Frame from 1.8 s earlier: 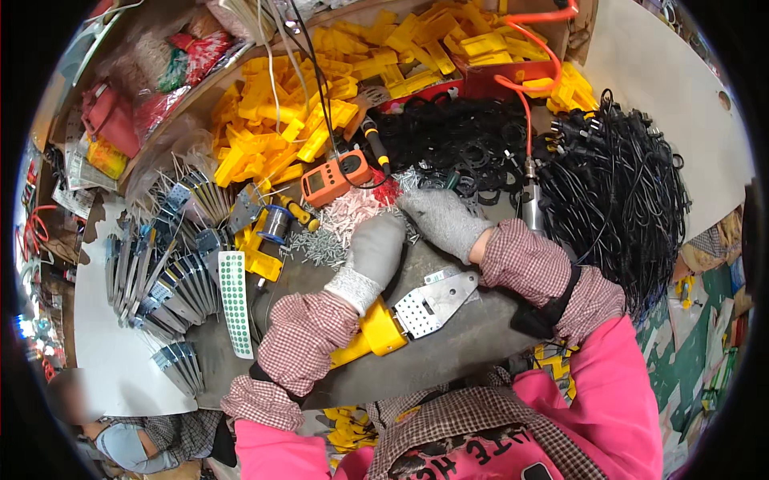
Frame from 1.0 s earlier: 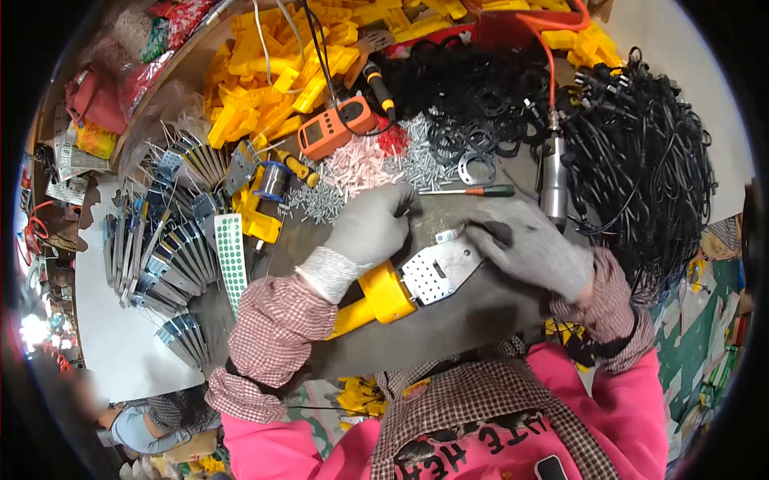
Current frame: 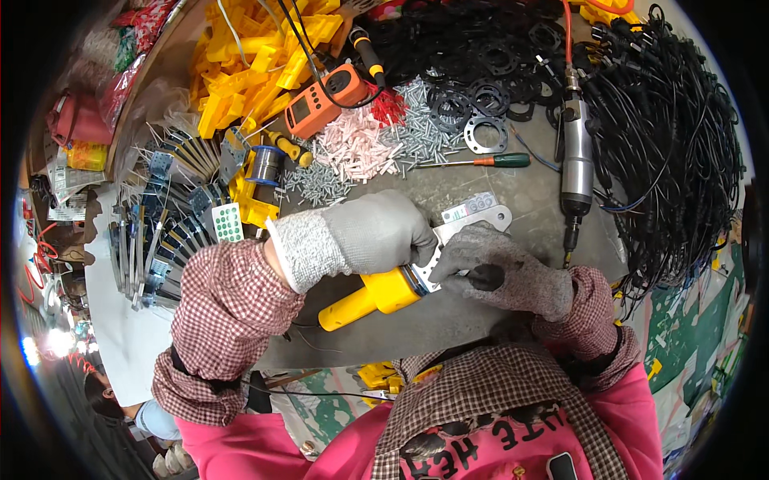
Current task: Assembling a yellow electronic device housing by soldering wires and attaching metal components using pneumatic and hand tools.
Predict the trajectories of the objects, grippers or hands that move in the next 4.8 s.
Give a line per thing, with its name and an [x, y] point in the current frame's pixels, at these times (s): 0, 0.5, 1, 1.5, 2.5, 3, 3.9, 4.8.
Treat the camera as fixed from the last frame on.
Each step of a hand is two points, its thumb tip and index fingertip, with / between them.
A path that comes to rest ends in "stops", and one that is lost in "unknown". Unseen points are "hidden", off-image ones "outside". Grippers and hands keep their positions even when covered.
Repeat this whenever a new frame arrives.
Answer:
yellow device with metal heating plate: [408, 281] [416, 272] [416, 263] [421, 260] [423, 270] [422, 274] [418, 267] [405, 280]
silver pneumatic screwdriver: [577, 162] [577, 162] [577, 162] [528, 171] [518, 200] [513, 199] [497, 185] [480, 187]
left hand: [406, 262]/[414, 258] [421, 293]/[407, 251] [421, 288]/[402, 258] [419, 273]/[394, 250] [413, 280]/[398, 254] [416, 281]/[398, 255] [398, 262]/[397, 250] [398, 302]/[361, 254]
right hand: [453, 289]/[438, 279] [443, 285]/[434, 275] [467, 275]/[445, 245] [529, 168]/[514, 132] [502, 202]/[505, 166] [511, 174]/[498, 158] [500, 173]/[492, 133] [479, 164]/[465, 128]

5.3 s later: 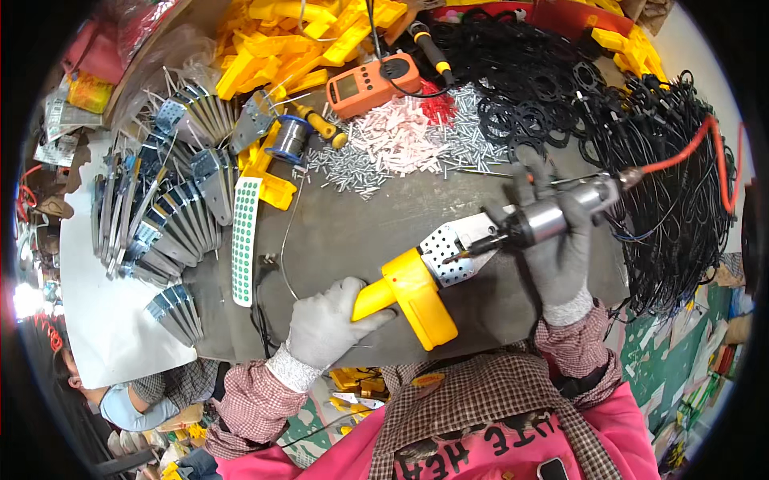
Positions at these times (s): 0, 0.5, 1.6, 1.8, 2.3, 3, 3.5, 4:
yellow device with metal heating plate: [417, 278] [420, 283] [415, 284] [409, 285] [487, 295] [362, 311] [350, 283] [350, 283]
silver pneumatic screwdriver: [550, 217] [527, 201] [545, 231] [538, 224] [602, 172] stops
sheet of green dot stickers: [244, 241] [244, 241] [244, 241] [244, 241] [244, 241] [244, 241] [265, 228] [252, 247]
left hand: [387, 317]/[358, 293] [381, 319]/[358, 295] [379, 313]/[359, 294] [378, 311]/[358, 293] [452, 336]/[454, 318] [430, 233]/[403, 225] [277, 210]/[251, 201] [259, 212]/[262, 200]
right hand: [567, 196]/[554, 164] [544, 185]/[529, 158] [560, 213]/[540, 183] [548, 208]/[535, 198] [639, 137]/[646, 92] outside/[198, 14] [400, 58]/[397, 53] [270, 210]/[259, 180]

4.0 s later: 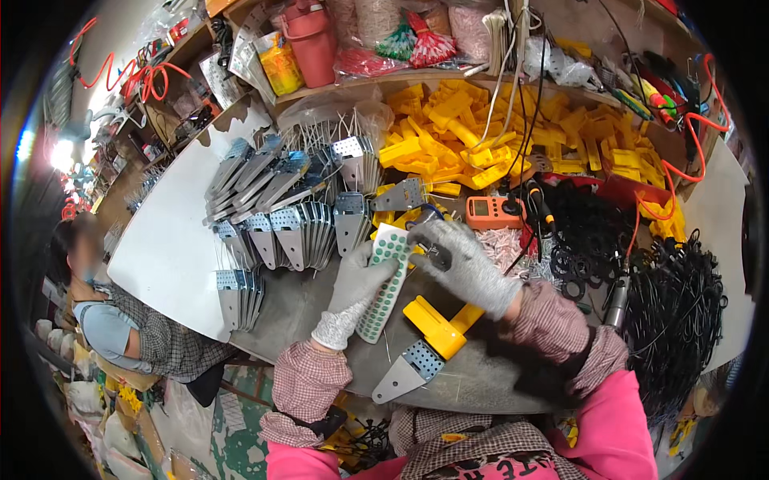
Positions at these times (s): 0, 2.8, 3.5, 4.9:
sheet of green dot stickers: [383, 281] [356, 276] stops
perforated metal heating plate: hidden hidden [492, 332] [524, 349]
left hand: [392, 261]/[393, 255] [374, 461]/[385, 461] [483, 318]/[495, 295] [433, 383]/[448, 343]
right hand: [416, 263]/[417, 240] [462, 409]/[452, 401] [489, 348]/[482, 322] [479, 371]/[469, 355]

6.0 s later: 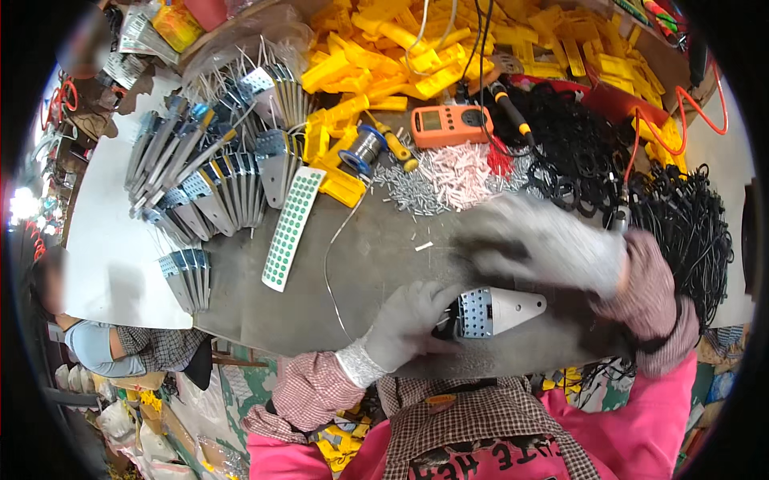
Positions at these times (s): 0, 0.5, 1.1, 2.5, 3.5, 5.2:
silver pneumatic screwdriver: [620, 221] [620, 221] [620, 221] [620, 221] [620, 221] [588, 279]
yellow T-shaped housing half: hidden hidden [429, 320] [426, 336] [434, 342] [447, 349]
left hand: [455, 352]/[454, 288] [429, 347]/[416, 279] [409, 329]/[413, 268] [422, 377]/[461, 327] [434, 376]/[468, 319] [448, 384]/[476, 331]
right hand: [484, 263]/[473, 233] [346, 104]/[351, 99] [513, 334]/[510, 299] [483, 312]/[483, 299] [497, 237]/[488, 222] [614, 264]/[600, 238]

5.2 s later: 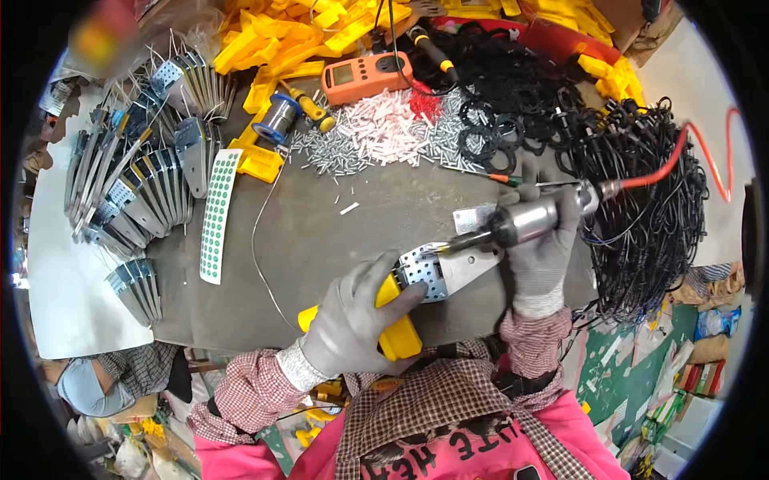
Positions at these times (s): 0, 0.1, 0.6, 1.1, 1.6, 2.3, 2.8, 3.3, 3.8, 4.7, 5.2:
silver pneumatic screwdriver: [533, 217] [515, 225] [511, 232] [508, 229] [520, 245] [571, 156] stops
perforated metal heating plate: [443, 269] [438, 270] [437, 272] [433, 263] [439, 261] [364, 274] [367, 278] [377, 256] [367, 274] [363, 288] [359, 288]
yellow T-shaped housing half: [389, 317] [390, 318] [388, 321] [391, 320] [392, 321] [402, 334] [376, 347] [433, 257] [425, 264] [425, 283] [429, 290]
green and orange handled screwdriver: [500, 179] [500, 179] [500, 179] [500, 179] [500, 179] [489, 177] [464, 126] stops
black power cord: hidden hidden hidden hidden hidden hidden hidden [662, 129] [654, 122] [535, 175] [531, 149]
left hand: [400, 354]/[417, 293] [400, 355]/[416, 293] [399, 360]/[418, 295] [398, 353]/[414, 290] [407, 352]/[409, 278] [343, 212]/[329, 214] [353, 212]/[350, 199] [356, 234]/[356, 225] [344, 248]/[346, 244] [344, 268]/[349, 257] [388, 239]/[399, 208]
right hand: [562, 198]/[541, 172] [544, 199]/[532, 181] [541, 208]/[530, 189] [538, 203]/[522, 182] [544, 219]/[535, 203] [509, 195]/[507, 172] [427, 360]/[403, 355] [655, 124]/[665, 108] [660, 127]/[660, 106] [516, 304]/[491, 269] [475, 228]/[455, 203]

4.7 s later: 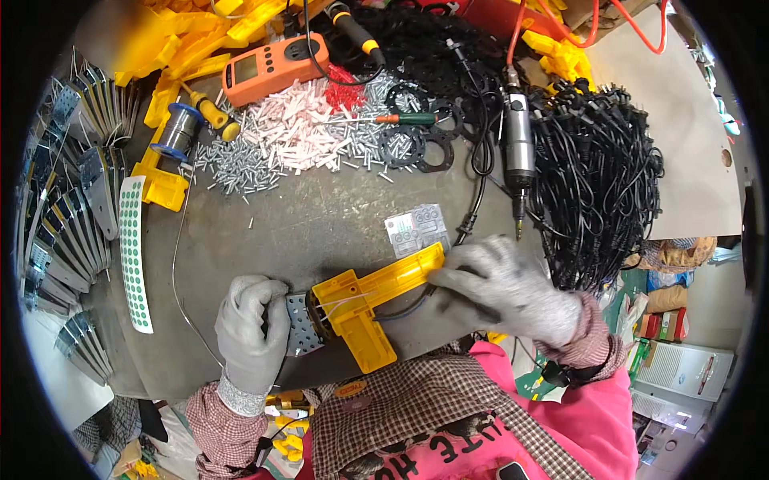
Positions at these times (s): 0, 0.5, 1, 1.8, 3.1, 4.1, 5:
yellow T-shaped housing half: [365, 300] [371, 315] stops
black power cord: [481, 168] [480, 145] [473, 145] [472, 147] [492, 153] stops
small pale pink sleeve: hidden hidden [306, 217] [328, 236] [334, 237] [355, 258] [357, 254]
left hand: [274, 299]/[276, 289] [315, 269]/[323, 229] [287, 212]/[295, 192] [312, 234]/[317, 215] [311, 200]/[314, 187] [311, 238]/[324, 225] [320, 235]/[331, 218]
right hand: [469, 309]/[437, 280] [416, 244]/[390, 218] [366, 221]/[358, 213] [364, 237]/[359, 224] [360, 234]/[357, 215] [364, 242]/[347, 224] [364, 236]/[354, 219]

